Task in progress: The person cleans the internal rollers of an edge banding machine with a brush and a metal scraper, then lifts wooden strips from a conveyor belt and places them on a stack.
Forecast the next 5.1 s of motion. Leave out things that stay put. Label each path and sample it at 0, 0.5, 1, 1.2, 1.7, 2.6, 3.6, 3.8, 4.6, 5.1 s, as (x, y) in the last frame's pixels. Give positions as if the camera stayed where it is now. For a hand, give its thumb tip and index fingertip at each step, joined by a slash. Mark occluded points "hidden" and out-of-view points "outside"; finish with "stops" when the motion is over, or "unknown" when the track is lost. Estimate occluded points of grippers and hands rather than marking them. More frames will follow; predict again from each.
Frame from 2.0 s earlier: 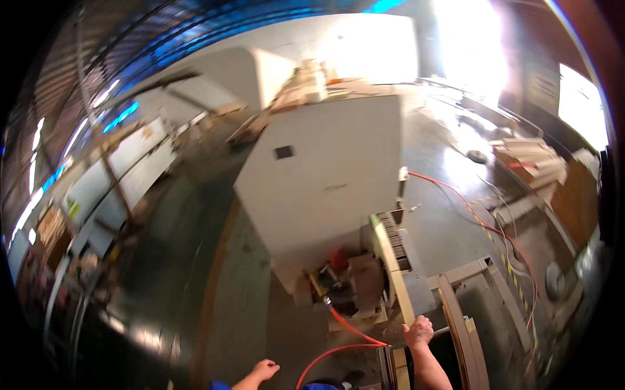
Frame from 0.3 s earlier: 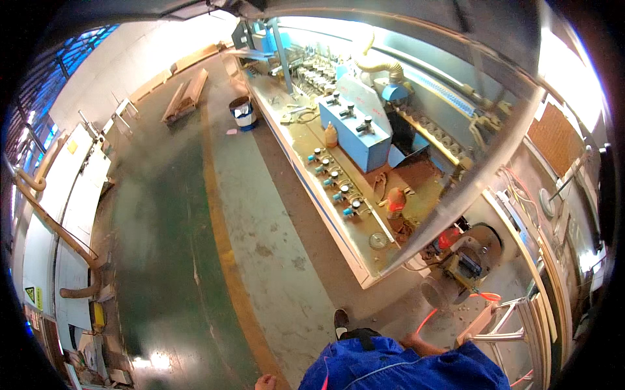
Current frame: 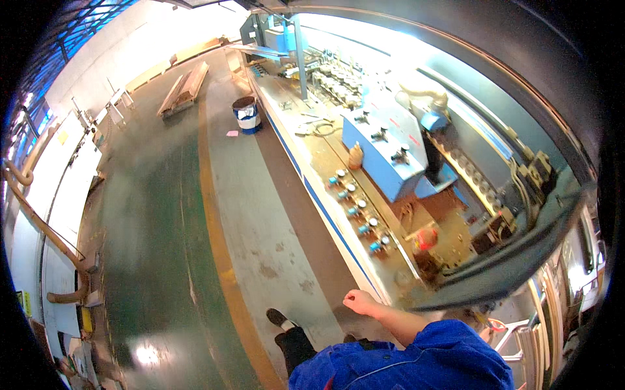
left hand: (277, 389)/outside (198, 290)/(199, 293) (187, 224)/(188, 227) (194, 207)/(196, 210) (181, 151)/(183, 154) (218, 100)/(218, 100) (295, 32)/(299, 31) stops
right hand: (346, 302)/(349, 301) (328, 278)/(334, 286) (284, 200)/(289, 206) (273, 163)/(277, 167) (258, 161)/(260, 166) (234, 177)/(234, 182) (250, 169)/(246, 170) (250, 171)/(249, 177) (258, 165)/(255, 168) (289, 128)/(286, 129)

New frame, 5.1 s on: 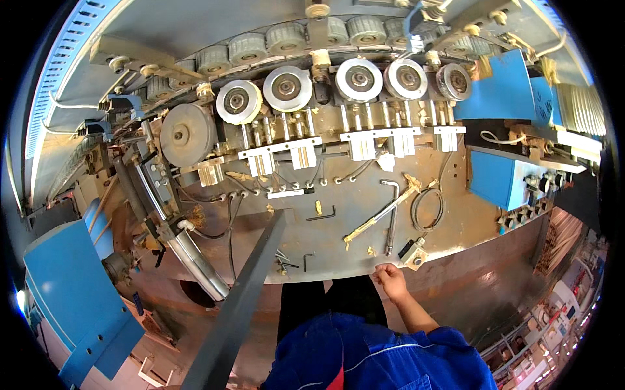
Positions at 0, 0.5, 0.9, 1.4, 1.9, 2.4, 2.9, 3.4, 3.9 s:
long flat metal scraper with glue residue: (381, 213) (381, 213) (382, 212) (375, 216) (348, 235) (322, 224) (314, 224) (314, 222) (318, 217)
right hand: (379, 270)/(377, 273) (372, 244)/(373, 241) (369, 220)/(378, 225) (369, 249)/(374, 248) (349, 266)/(353, 264) (334, 257)/(339, 254) (329, 255)/(333, 253) (329, 253)/(334, 252) (334, 252)/(337, 248)

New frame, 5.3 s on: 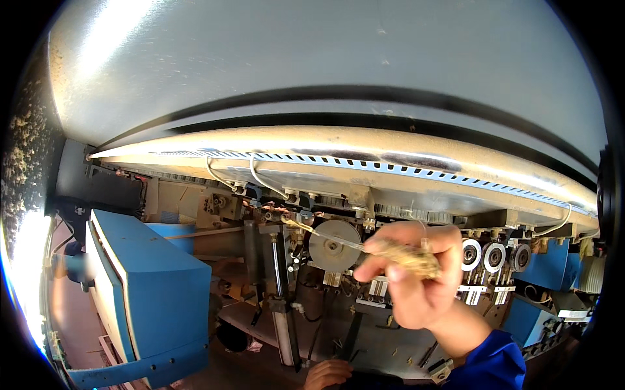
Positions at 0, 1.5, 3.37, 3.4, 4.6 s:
long flat metal scraper with glue residue: (357, 247) (294, 208) (238, 263) (234, 267) (391, 343)
left hand: (346, 389)/(344, 381) outside/(347, 382) outside/(346, 380) outside/(345, 380) (340, 386)/(331, 370)
right hand: (392, 270)/(407, 240) (298, 217)/(308, 207) (241, 262)/(241, 256) (240, 267)/(239, 259) (391, 296)/(405, 279)

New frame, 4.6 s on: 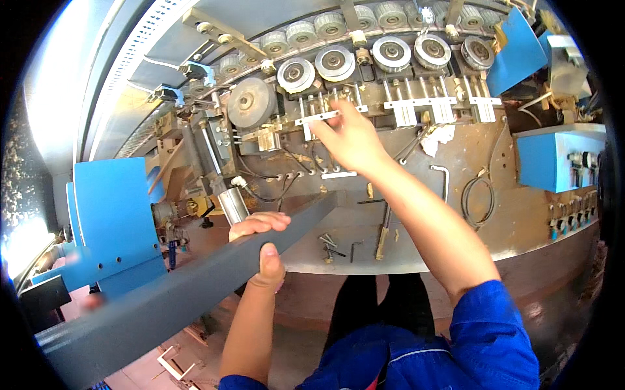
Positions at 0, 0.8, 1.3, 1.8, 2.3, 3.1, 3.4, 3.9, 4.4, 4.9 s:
left hand: (274, 247)/(261, 227) (334, 347)/(327, 335) (370, 386)/(367, 384) (364, 371)/(363, 369) (368, 370)/(367, 368) (365, 374)/(363, 371) (361, 375)/(360, 371) (366, 374)/(366, 372) (360, 365)/(359, 361) (355, 367)/(354, 364)
right hand: (317, 124)/(339, 112) (294, 70)/(316, 76) (318, 45)/(325, 64) (327, 41)/(333, 57) (328, 40)/(337, 58) (321, 51)/(331, 70) (324, 53)/(335, 71) (335, 58)/(343, 63) (347, 165)/(359, 175) (334, 94)/(333, 84)

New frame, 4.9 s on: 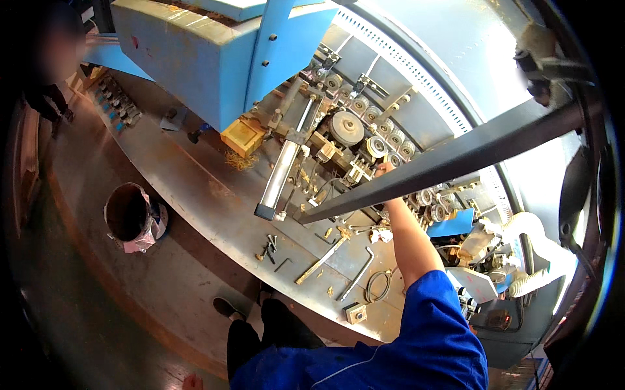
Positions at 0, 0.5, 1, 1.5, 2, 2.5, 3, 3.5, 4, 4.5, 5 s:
yellowish scrap of glue and edge tape: hidden (372, 149) (371, 149) (373, 156) (374, 170) (298, 307) (269, 306) (234, 312) (210, 345) (211, 347) (217, 353)
left hand: (201, 380)/(196, 375) (224, 385)/(218, 382) (215, 378)/(209, 374) (216, 379)/(211, 375) (211, 377)/(205, 374) (246, 331)/(245, 315) (261, 284)/(278, 287) (232, 296)/(234, 298) (199, 328)/(202, 330) (200, 331)/(203, 333) (207, 335)/(209, 339)
right hand: (376, 171)/(378, 167) (376, 161)/(386, 152) (367, 156)/(380, 157) (373, 165)/(381, 169) (375, 199)/(383, 204) (303, 320)/(308, 318) (271, 318)/(274, 297) (401, 180)/(387, 189) (398, 166)/(390, 177) stops

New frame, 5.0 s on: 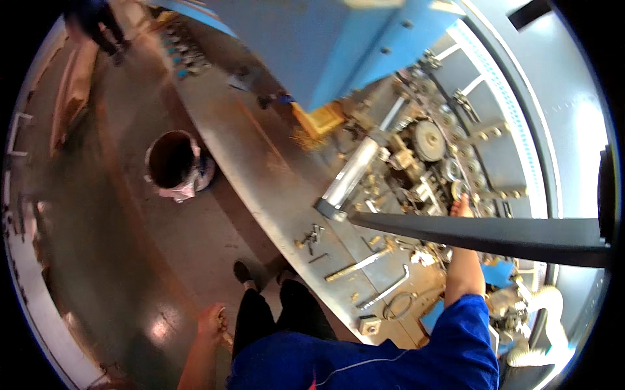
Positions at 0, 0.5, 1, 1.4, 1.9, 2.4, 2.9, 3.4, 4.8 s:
yellowish scrap of glue and edge tape: (224, 326) (222, 322) (220, 324) (219, 326) (215, 326) (216, 333) (211, 324) (183, 317) (218, 347)
left hand: (220, 306)/(221, 310) (218, 306)/(221, 311) (218, 303)/(223, 310) (213, 307)/(214, 314) (210, 309)/(212, 314) (212, 314)/(212, 317) (206, 305)/(208, 309) (183, 299)/(184, 305) (211, 331)/(214, 335)
right hand: (465, 193)/(453, 204) (463, 193)/(453, 203) (460, 194)/(449, 201) (460, 195)/(455, 209) (460, 200)/(455, 200) (458, 203)/(454, 206) (466, 212)/(460, 211) (453, 232)/(451, 228) (461, 192)/(456, 186)

